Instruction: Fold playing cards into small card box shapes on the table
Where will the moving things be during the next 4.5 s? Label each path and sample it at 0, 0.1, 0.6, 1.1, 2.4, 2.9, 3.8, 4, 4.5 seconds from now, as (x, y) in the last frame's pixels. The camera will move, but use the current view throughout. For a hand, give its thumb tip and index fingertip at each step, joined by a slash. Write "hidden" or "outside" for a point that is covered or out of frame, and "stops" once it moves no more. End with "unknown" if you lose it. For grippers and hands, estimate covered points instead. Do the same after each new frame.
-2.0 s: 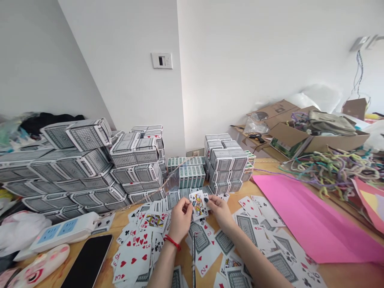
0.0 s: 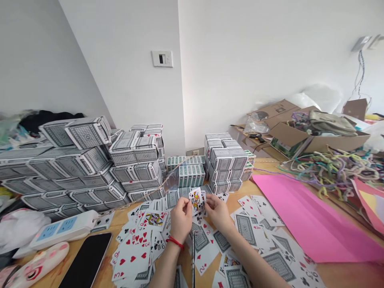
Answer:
right hand: (204, 204)/(201, 197) (204, 204)/(201, 197) (206, 201)/(204, 197) (207, 200)/(207, 205) (207, 200)/(206, 205) (207, 202)/(204, 201) (207, 205)/(202, 197) (207, 204)/(202, 197) (204, 201)/(204, 203)

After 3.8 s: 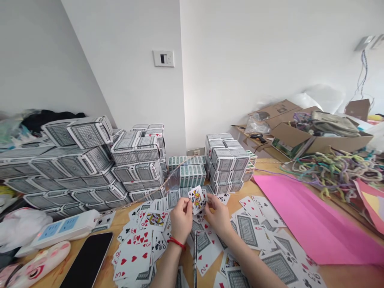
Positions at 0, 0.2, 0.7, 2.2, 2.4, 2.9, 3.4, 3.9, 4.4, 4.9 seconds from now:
queen playing cards held together: (197, 200) (198, 200) (198, 201) (200, 202) (201, 203) (204, 206) (204, 208) (202, 204) stops
left hand: (192, 202)/(192, 207) (192, 202)/(191, 206) (193, 200)/(193, 204) (194, 202)/(193, 210) (195, 204)/(194, 211) (199, 206)/(195, 214) (201, 207)/(198, 216) (198, 204)/(196, 213) (198, 204)/(197, 213) (196, 205)/(194, 211)
right hand: (208, 205)/(203, 197) (208, 204)/(204, 197) (206, 201)/(205, 204) (211, 198)/(210, 203) (210, 200)/(208, 204) (207, 199)/(211, 206) (210, 196)/(215, 212) (207, 198)/(213, 211) (206, 200)/(212, 214) (206, 199)/(205, 205)

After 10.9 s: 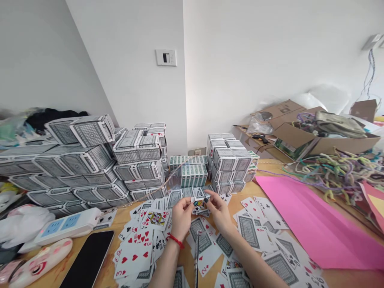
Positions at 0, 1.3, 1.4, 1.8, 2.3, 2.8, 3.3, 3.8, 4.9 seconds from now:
queen playing cards held together: (200, 205) (204, 204) (204, 205) (201, 208) (200, 209) (198, 210) (197, 211) (197, 212) (194, 211)
left hand: (196, 204)/(197, 200) (199, 204)/(201, 198) (199, 204)/(201, 198) (194, 204)/(198, 199) (191, 204)/(196, 201) (190, 203)/(195, 202) (192, 205)/(200, 204) (192, 206)/(199, 206) (199, 208)/(200, 209)
right hand: (207, 200)/(206, 194) (210, 198)/(208, 197) (209, 200)/(209, 199) (208, 203)/(208, 202) (206, 205)/(208, 202) (206, 202)/(204, 204) (204, 208)/(204, 207) (202, 211)/(197, 213) (196, 215)/(195, 218)

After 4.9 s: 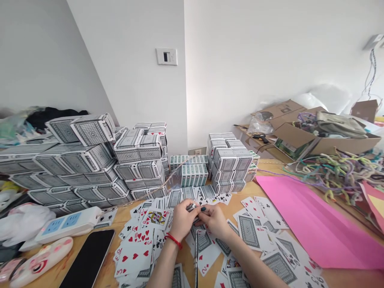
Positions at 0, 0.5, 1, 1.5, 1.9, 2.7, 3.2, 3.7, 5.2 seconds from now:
queen playing cards held together: (194, 210) (196, 210) (196, 206) (198, 208) (204, 209) (205, 206) (203, 205) (202, 201) (204, 199)
left hand: (200, 207)/(200, 209) (197, 203)/(200, 208) (191, 198)/(193, 196) (193, 200)/(195, 199) (198, 204)/(201, 199) (195, 202)/(198, 197) (193, 202)/(196, 197) (184, 199)/(185, 194) (198, 208)/(198, 213)
right hand: (196, 214)/(195, 217) (197, 211)/(194, 216) (198, 207)/(198, 206) (203, 203)/(198, 205) (208, 199)/(208, 201) (207, 196)/(198, 199) (207, 197)/(198, 201) (210, 195)/(201, 199) (212, 194)/(204, 197)

